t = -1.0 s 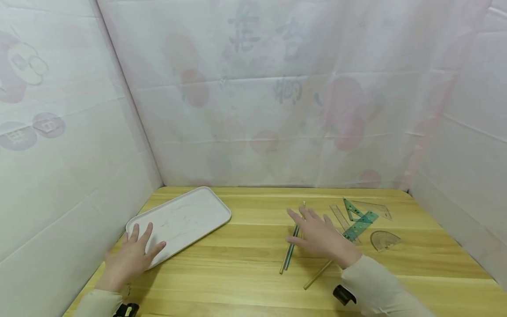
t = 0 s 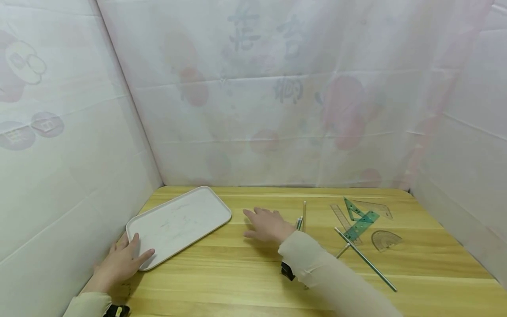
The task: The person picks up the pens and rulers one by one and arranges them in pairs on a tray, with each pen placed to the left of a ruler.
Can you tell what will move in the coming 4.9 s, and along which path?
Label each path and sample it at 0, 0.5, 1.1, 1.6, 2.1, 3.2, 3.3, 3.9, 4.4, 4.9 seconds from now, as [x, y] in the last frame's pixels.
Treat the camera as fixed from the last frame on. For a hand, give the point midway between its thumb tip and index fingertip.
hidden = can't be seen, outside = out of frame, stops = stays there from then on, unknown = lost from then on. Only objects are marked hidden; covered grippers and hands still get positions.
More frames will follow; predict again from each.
white rectangular tray: [180, 225] [180, 225] [180, 225] [180, 225] [180, 225] [204, 231] [207, 232] [224, 241] [242, 248] [255, 252]
left hand: [151, 244] [151, 249] [145, 252] [143, 254] [144, 255] [165, 254] [168, 255] [182, 259] [198, 262] [210, 265]
right hand: [250, 223] [243, 223] [238, 223] [236, 222] [236, 221] [262, 235] [266, 238] [287, 262] [307, 279] [323, 290]

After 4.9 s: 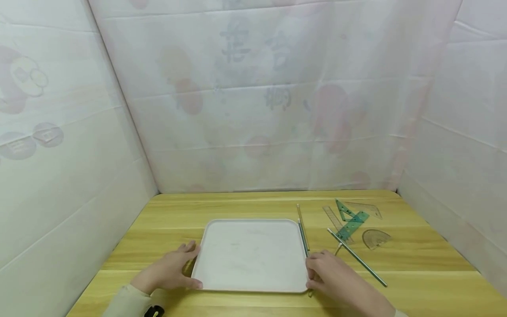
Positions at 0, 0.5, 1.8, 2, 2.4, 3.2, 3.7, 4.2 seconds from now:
gold pencil: [337, 251] [337, 251] [337, 251] [337, 251] [337, 251] [337, 251] [311, 265] [315, 269]
left hand: [207, 269] [209, 269] [200, 272] stops
right hand: [318, 287] [316, 288] [309, 286] [311, 281] [317, 262] [341, 256] [338, 264] [339, 266]

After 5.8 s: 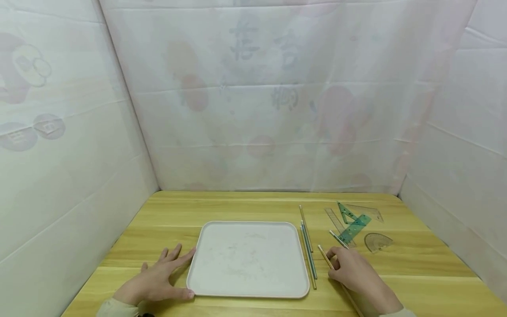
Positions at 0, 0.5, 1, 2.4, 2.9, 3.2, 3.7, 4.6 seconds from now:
gold pencil: [337, 277] [336, 274] [330, 268] [287, 255] [268, 251] [256, 251] [238, 253] [216, 255]
right hand: [337, 268] [335, 265] [331, 255] [289, 238] [270, 235] [258, 235] [241, 237] [224, 247]

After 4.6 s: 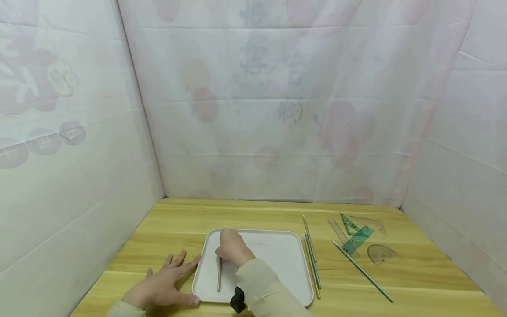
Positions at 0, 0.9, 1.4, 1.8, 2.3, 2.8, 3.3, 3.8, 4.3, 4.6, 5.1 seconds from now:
gold pencil: [220, 262] [209, 263] stops
right hand: [228, 254] [220, 253] [215, 255] [214, 256] [215, 255] [217, 255] [222, 250] [229, 247] [238, 248] [244, 248] [256, 248]

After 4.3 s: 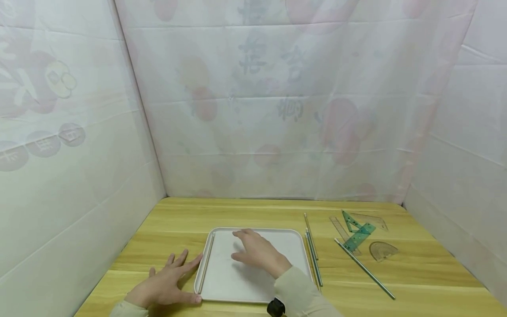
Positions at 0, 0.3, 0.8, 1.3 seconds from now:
right hand: [239, 247] [246, 247] [257, 247] [268, 243]

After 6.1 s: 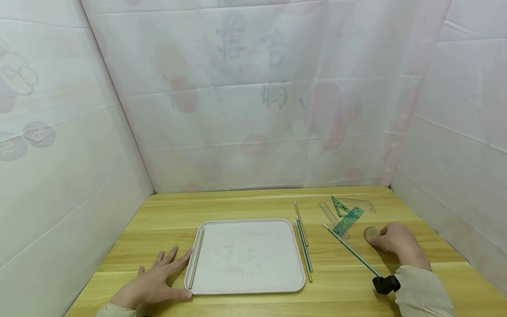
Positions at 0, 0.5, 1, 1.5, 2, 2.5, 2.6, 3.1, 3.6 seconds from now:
clear semicircular protractor: hidden hidden [369, 235] [367, 235] [366, 234] [361, 231] [358, 231] [352, 225] hidden

